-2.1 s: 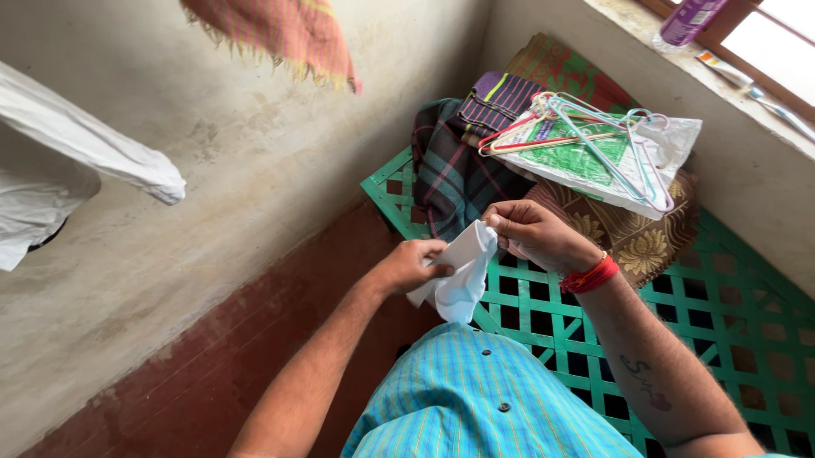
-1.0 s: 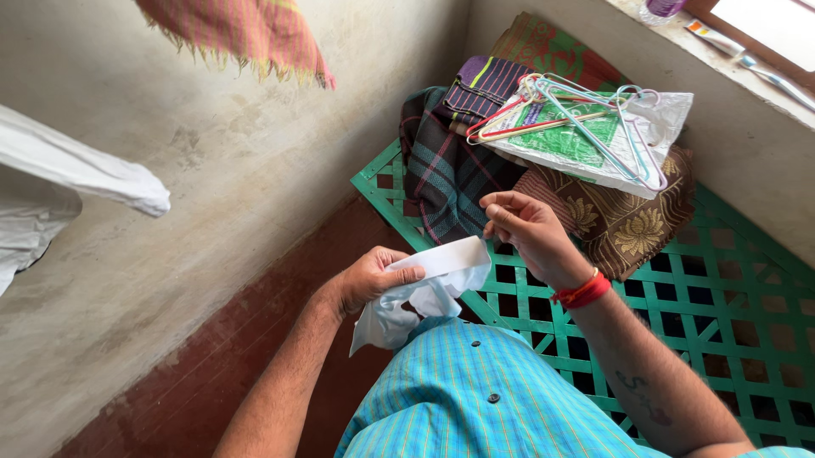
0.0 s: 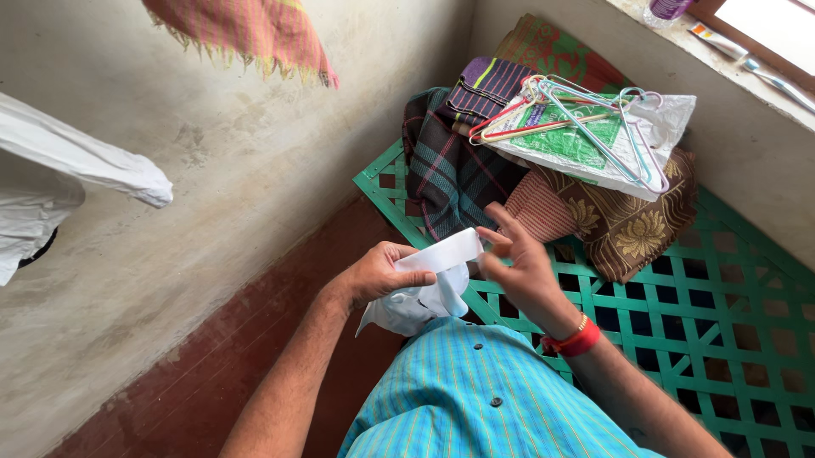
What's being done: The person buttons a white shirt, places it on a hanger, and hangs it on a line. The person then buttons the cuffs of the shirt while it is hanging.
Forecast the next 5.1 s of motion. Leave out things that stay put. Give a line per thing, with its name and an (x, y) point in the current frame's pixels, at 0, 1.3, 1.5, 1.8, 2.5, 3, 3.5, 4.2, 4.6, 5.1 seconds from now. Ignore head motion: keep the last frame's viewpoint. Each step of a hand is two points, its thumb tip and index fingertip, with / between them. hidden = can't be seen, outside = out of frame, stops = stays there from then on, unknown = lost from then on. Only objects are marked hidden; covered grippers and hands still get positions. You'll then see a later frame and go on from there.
white shirt: (423, 288) (361, 212) (352, 208) (366, 206) (422, 279) (426, 271) (426, 275) (420, 260) (387, 263) (367, 242)
left hand: (430, 278)/(436, 267) (340, 210)/(357, 183) (338, 220)/(354, 175) (356, 217)/(382, 183) (376, 217)/(431, 215) (383, 219)/(440, 223) (386, 227)/(440, 245) (394, 245)/(403, 212) (339, 225)/(379, 205) (365, 228)/(381, 204)
right hand: (481, 256)/(487, 209) (418, 267)/(416, 215) (397, 265)/(406, 209) (436, 242)/(430, 217) (424, 248)/(418, 198) (425, 256)/(440, 176) (458, 234)/(462, 192) (461, 263)/(462, 230) (449, 279)/(442, 252) (449, 283)/(446, 246)

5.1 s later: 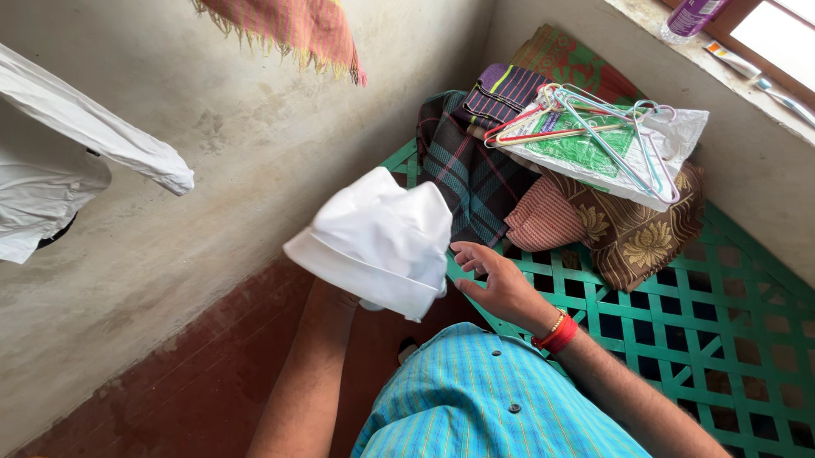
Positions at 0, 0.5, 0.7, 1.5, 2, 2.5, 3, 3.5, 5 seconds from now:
white shirt: (379, 239) (384, 233) (382, 226) (439, 208) (444, 241) (431, 267) (492, 247) (510, 229) (509, 200)
left hand: (380, 224)/(393, 202) (378, 214)/(387, 190) (375, 202)/(378, 176) (295, 158)/(337, 135) (371, 193)/(341, 216) (347, 228)/(327, 232) (424, 226)/(431, 211) (461, 202)/(467, 190) (435, 198)/(456, 173)
right hand: (457, 285)/(454, 248) (449, 273)/(455, 253) (473, 255)/(470, 250) (573, 209)/(575, 209) (581, 241)/(585, 240) (564, 259)/(566, 257) (607, 236)/(607, 237) (587, 215)/(588, 215) (632, 173)/(625, 177)

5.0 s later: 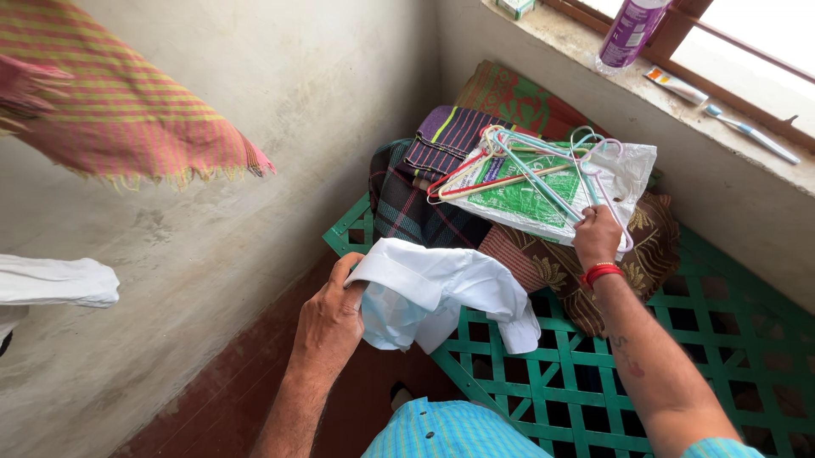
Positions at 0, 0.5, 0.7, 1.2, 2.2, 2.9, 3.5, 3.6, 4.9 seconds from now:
white shirt: (433, 286) (421, 298) (395, 295) (365, 313) (351, 303) (342, 310) (355, 305) (359, 308) (336, 321)
metal wire hanger: (558, 172) (523, 148) (473, 155) (404, 245) (329, 311) (333, 329) (321, 322) (324, 325) (293, 312)
left hand: (355, 294)/(370, 268) (343, 286)/(356, 272) (317, 266)/(321, 248) (258, 248)/(255, 251) (261, 278)/(271, 248) (251, 283)/(261, 248) (307, 294)/(304, 268) (308, 291)/(306, 275) (256, 307)/(273, 294)
right hand: (589, 210)/(584, 213) (561, 200)/(552, 201) (535, 204)/(526, 207) (523, 245)/(508, 251) (437, 299)/(431, 295) (449, 314)/(437, 308) (410, 314)/(406, 316) (411, 317)/(406, 319) (413, 258)/(410, 258)

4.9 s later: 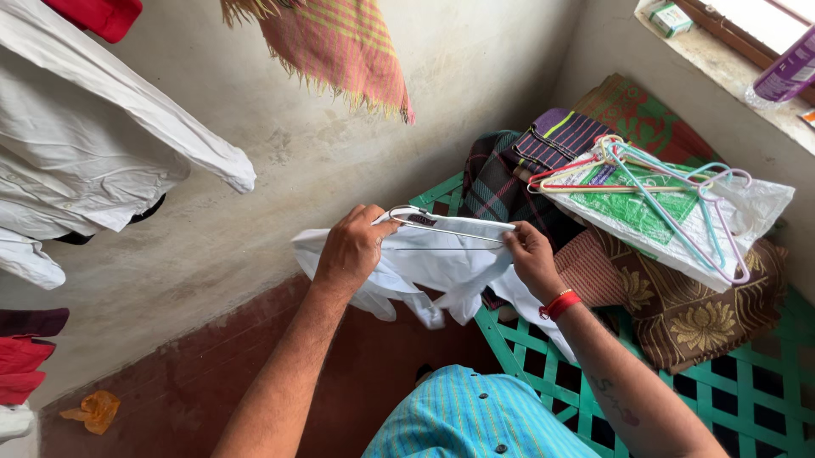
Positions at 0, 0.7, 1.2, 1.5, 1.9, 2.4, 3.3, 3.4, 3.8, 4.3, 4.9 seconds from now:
white shirt: (430, 265) (443, 243) (447, 247) (445, 249) (441, 247) (437, 255) (434, 240) (442, 236) (464, 227) (475, 242) (482, 244)
metal wire hanger: (414, 235) (392, 219) (390, 215) (380, 214) (384, 220) (368, 216) (407, 188) (419, 181) (486, 151) (496, 184) (511, 176)
left hand: (381, 223)/(399, 217) (373, 206)/(376, 198) (371, 212)/(374, 202) (358, 209)/(365, 200) (360, 220)/(369, 213) (357, 216)/(360, 209) (332, 192)/(352, 173) (347, 209)/(366, 190) (332, 177)/(329, 162) (341, 213)/(387, 211) (328, 168)/(321, 167)
right hand: (507, 234)/(503, 234) (455, 289)/(446, 275) (515, 204)/(519, 183) (522, 212)/(529, 198) (541, 198)/(539, 188) (532, 201)/(526, 190) (552, 175)/(549, 173) (566, 171)/(564, 164) (625, 156)/(616, 160) (625, 168)/(615, 176) (651, 166)/(642, 169)

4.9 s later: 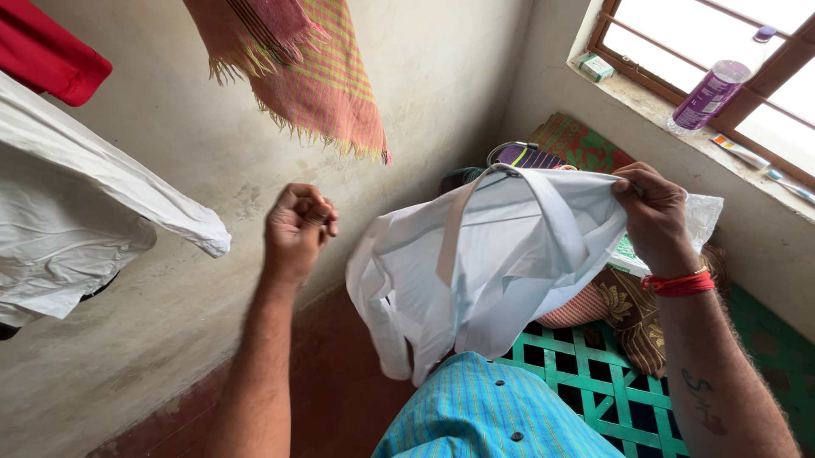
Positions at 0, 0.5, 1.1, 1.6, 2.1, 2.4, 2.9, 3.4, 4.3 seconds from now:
white shirt: (478, 265) (488, 267) (480, 276) (473, 272) (467, 270) (440, 253) (360, 271) (316, 304) (252, 368)
metal wire hanger: (497, 201) (476, 230) (464, 231) (467, 224) (457, 219) (408, 197) (317, 230) (247, 265) (218, 314)
left hand: (330, 204)/(324, 204) (416, 248)/(428, 267) (417, 242)/(392, 268) (420, 237)/(414, 234) (391, 233)/(387, 228) (342, 220)/(337, 217) (237, 251)/(233, 250) (157, 303)/(154, 301) (121, 371)/(120, 359)
right hand: (614, 182)/(607, 185) (584, 194)/(579, 196) (562, 209)/(559, 199) (558, 207)/(555, 205) (545, 222)/(555, 200) (536, 205)/(563, 155) (493, 217)/(491, 212) (483, 193)/(480, 189) (338, 275)/(327, 260)

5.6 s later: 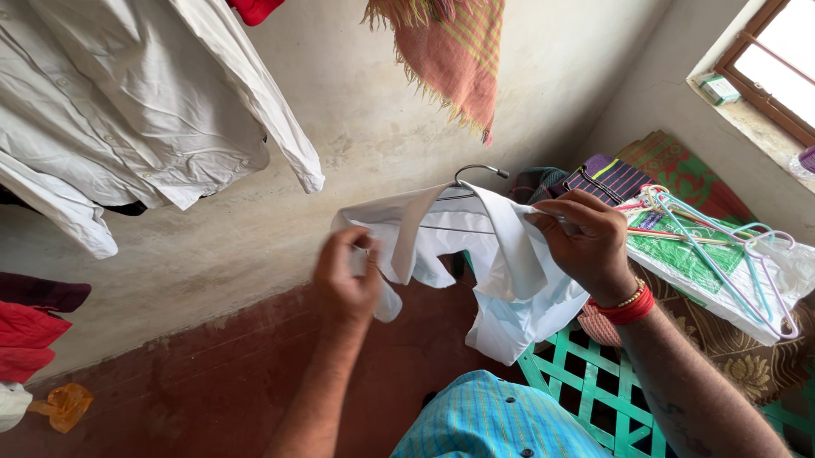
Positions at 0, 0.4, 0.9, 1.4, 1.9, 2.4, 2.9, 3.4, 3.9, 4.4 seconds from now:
white shirt: (471, 254) (446, 253) (429, 249) (425, 253) (410, 258) (393, 265) (393, 288) (416, 441) outside outside
metal wire hanger: (461, 210) (448, 209) (439, 212) (430, 219) (417, 230) (403, 237) (399, 261) (418, 439) outside outside
left hand: (380, 236)/(367, 231) (434, 254)/(418, 252) (467, 290)/(443, 247) (446, 280)/(426, 252) (421, 290)/(403, 269) (417, 292)/(406, 275) (410, 308)/(398, 294) (418, 443)/(404, 433) outside (629, 447)/(616, 436)
right hand: (533, 215)/(536, 206) (519, 221)/(524, 212) (515, 236)/(518, 224) (501, 245)/(506, 236) (488, 258)/(492, 249) (473, 269)/(479, 258) (483, 280)/(487, 269) (509, 396)/(507, 385) (583, 447)/(572, 432) (751, 452)/(747, 439)

